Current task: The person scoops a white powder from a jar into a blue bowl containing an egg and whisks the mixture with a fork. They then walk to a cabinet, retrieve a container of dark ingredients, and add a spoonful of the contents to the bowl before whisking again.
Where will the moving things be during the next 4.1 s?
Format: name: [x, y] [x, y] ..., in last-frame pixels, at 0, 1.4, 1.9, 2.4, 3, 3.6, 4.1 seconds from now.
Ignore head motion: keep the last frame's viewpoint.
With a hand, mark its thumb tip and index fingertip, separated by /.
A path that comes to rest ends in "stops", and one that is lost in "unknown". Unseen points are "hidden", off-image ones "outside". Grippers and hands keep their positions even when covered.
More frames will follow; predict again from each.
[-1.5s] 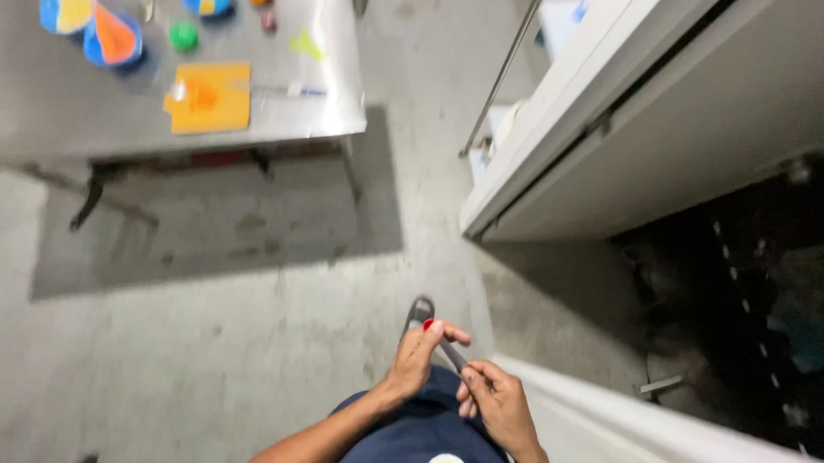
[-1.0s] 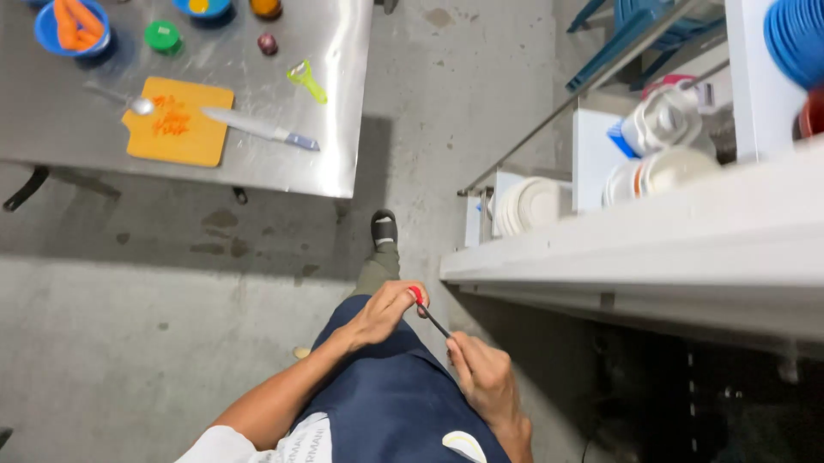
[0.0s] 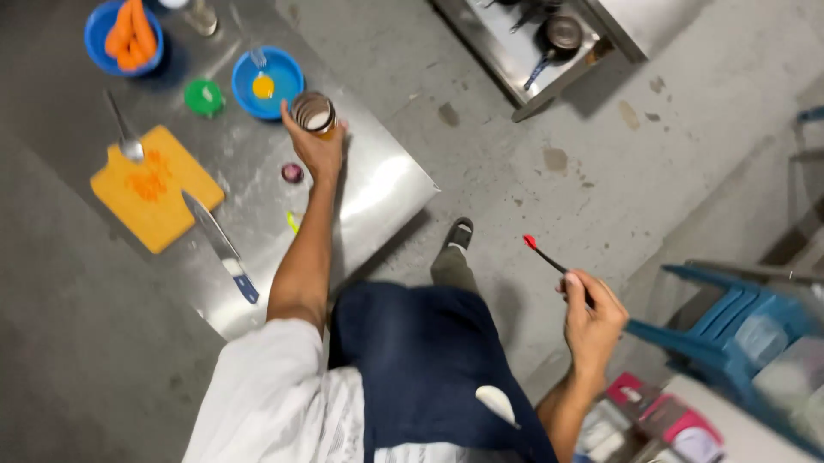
red-tipped measuring spoon: [551, 261] [385, 19] outside [349, 5] [342, 14] stops
amber glass jar of white powder: [315, 117] [362, 55] [376, 37] [345, 50] [338, 57] stops
left hand: [345, 125]/[283, 103] [361, 34]/[337, 36] [379, 13]/[346, 24] [347, 27]/[307, 41] [341, 35]/[300, 50] [346, 31]/[303, 48] [351, 36]/[306, 51]
right hand: [571, 275]/[566, 273] outside/[396, 4] outside outside outside outside outside

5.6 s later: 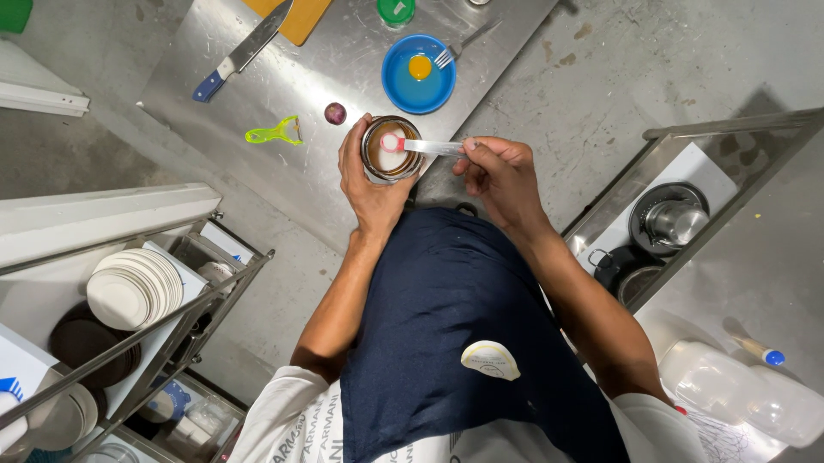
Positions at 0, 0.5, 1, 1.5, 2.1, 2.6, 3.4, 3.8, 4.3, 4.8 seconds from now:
red-tipped measuring spoon: [429, 147] [432, 149] [432, 151] [432, 149] [434, 150] [443, 148] [453, 123] [432, 74] [427, 57] [354, 147]
amber glass jar of white powder: [390, 149] [389, 149] [389, 150] [391, 150] [393, 149] [393, 148] [381, 156] [364, 161] [365, 157] [371, 149]
left hand: [422, 156]/[366, 121] [420, 155]/[362, 122] [418, 156]/[364, 123] [419, 153]/[366, 122] [419, 153]/[368, 122] [425, 160]/[370, 121] [408, 175]/[362, 131] [391, 177]/[345, 139] [389, 174]/[346, 137] [397, 166]/[355, 127]
right hand: [467, 142]/[458, 145] [469, 146]/[461, 148] [474, 148]/[465, 150] [471, 148]/[462, 151] [475, 148]/[464, 152] [485, 149]/[479, 155] [489, 125]/[482, 136] [452, 81]/[445, 83] [454, 82]/[453, 73] [377, 152]/[377, 153]

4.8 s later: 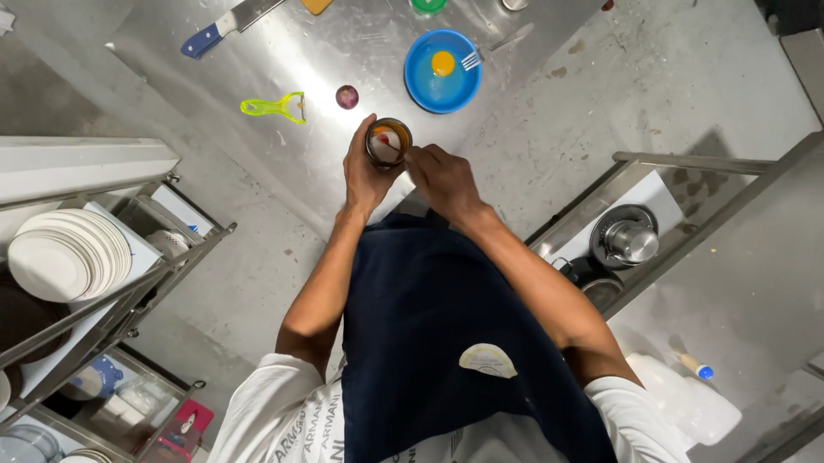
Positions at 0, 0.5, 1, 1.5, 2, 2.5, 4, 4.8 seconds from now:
red-tipped measuring spoon: [391, 147] [375, 147] [376, 147] [376, 147] [376, 147] [376, 147] [376, 147] hidden
clear glass spice jar: [515, 3] [515, 3] [515, 3] [515, 3] [515, 3] outside [385, 206] [356, 196]
left hand: [409, 163]/[373, 117] [394, 165]/[360, 119] [384, 173]/[327, 138] [434, 214]/[426, 216] [475, 178]/[469, 161] [494, 123]/[487, 85] [414, 182]/[366, 190] [390, 181]/[342, 135]
right hand: [408, 153]/[406, 154] [391, 154]/[392, 150] [506, 251]/[505, 237] [520, 252]/[520, 241] [525, 134]/[528, 114] outside [459, 76]/[451, 76] [404, 177]/[403, 159]

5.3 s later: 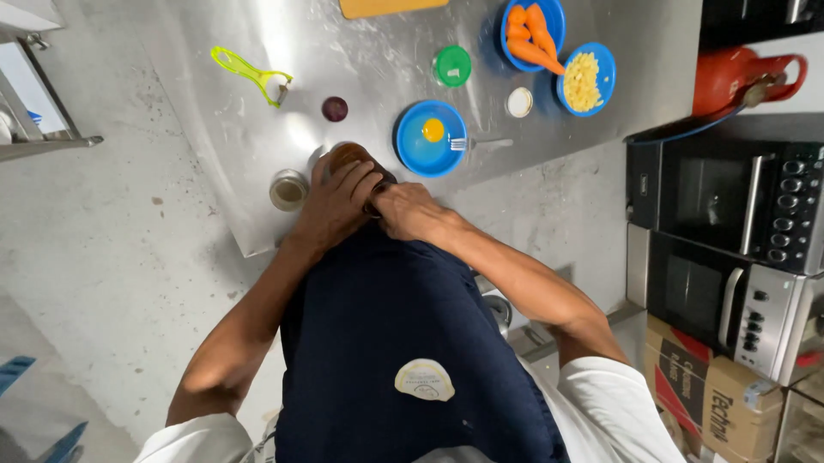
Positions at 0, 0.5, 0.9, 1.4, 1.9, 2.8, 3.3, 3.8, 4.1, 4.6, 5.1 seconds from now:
red-tipped measuring spoon: hidden hidden hidden hidden hidden [398, 172] [401, 160] [364, 220] [365, 164] [423, 140] [456, 132]
clear glass spice jar: [288, 190] [288, 190] [288, 190] [288, 190] [288, 190] [288, 190] [288, 190] [303, 196] [318, 148] [379, 126] [387, 119]
left hand: [373, 189]/[383, 170] [385, 188]/[398, 171] [391, 188]/[404, 175] [393, 184]/[402, 175] [393, 184]/[397, 169] [376, 186]/[345, 141] [330, 205]/[246, 176] [321, 176]/[291, 163] [335, 124]/[305, 102] [399, 111]/[375, 88] [411, 105]/[378, 78]
right hand: [387, 218]/[391, 215] [405, 198]/[408, 208] [399, 203]/[402, 204] [401, 195]/[402, 196] [409, 194]/[398, 198] [413, 177]/[412, 174] [412, 171]/[418, 165] [388, 222]/[402, 219] [398, 192]/[376, 163] [414, 134]/[423, 156] [474, 133]/[456, 152]

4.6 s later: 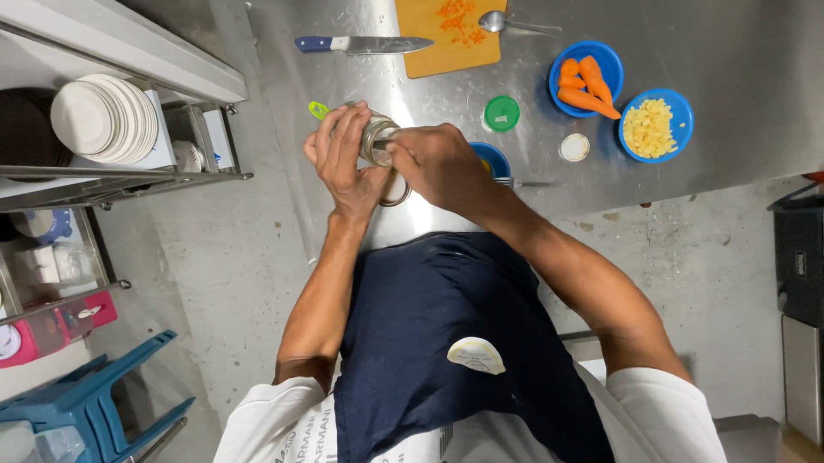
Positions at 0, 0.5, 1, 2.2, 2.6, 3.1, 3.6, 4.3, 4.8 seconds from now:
red-tipped measuring spoon: [386, 141] [418, 139] [422, 142] [430, 142] [439, 140] [443, 151] [446, 146] [503, 162] [491, 157]
clear glass spice jar: [376, 139] [386, 135] [392, 137] [398, 137] [400, 138] [405, 140] [406, 140] [385, 142] [424, 158]
left hand: [397, 129]/[371, 109] [412, 127]/[377, 103] [425, 131]/[383, 106] [422, 129]/[390, 104] [427, 134]/[392, 106] [436, 137]/[398, 107] [431, 137]/[398, 108] [424, 146]/[378, 112] [449, 166]/[421, 127]
right hand: [393, 142]/[403, 162] [451, 146]/[434, 161] [450, 150]/[431, 153] [459, 151]/[445, 153] [470, 146]/[457, 145] [466, 159]/[458, 162] [472, 155]/[462, 160] [534, 169]/[529, 178] [527, 171]/[516, 167]

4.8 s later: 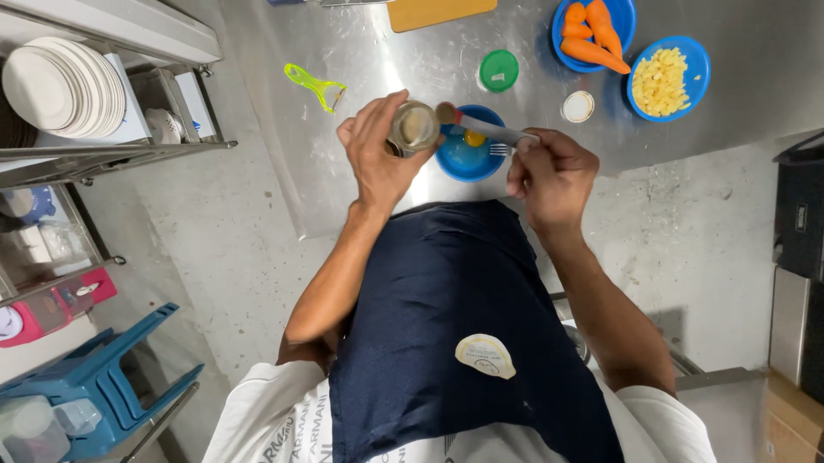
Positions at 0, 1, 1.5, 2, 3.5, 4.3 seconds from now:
red-tipped measuring spoon: [487, 129] [480, 131] [504, 140] [499, 135] [515, 158] [506, 152]
clear glass spice jar: [413, 129] [416, 120] [385, 117] [358, 118] [323, 124] [325, 125]
left hand: [440, 137]/[408, 94] [451, 130]/[412, 85] [428, 129]/[377, 84] [399, 127]/[351, 85] [359, 130]/[309, 100] [361, 130]/[311, 100]
right hand: [526, 143]/[514, 139] [527, 142]/[514, 142] [543, 148]/[540, 160] [532, 145]/[527, 147] [527, 173]/[522, 170] [516, 175]/[514, 163]

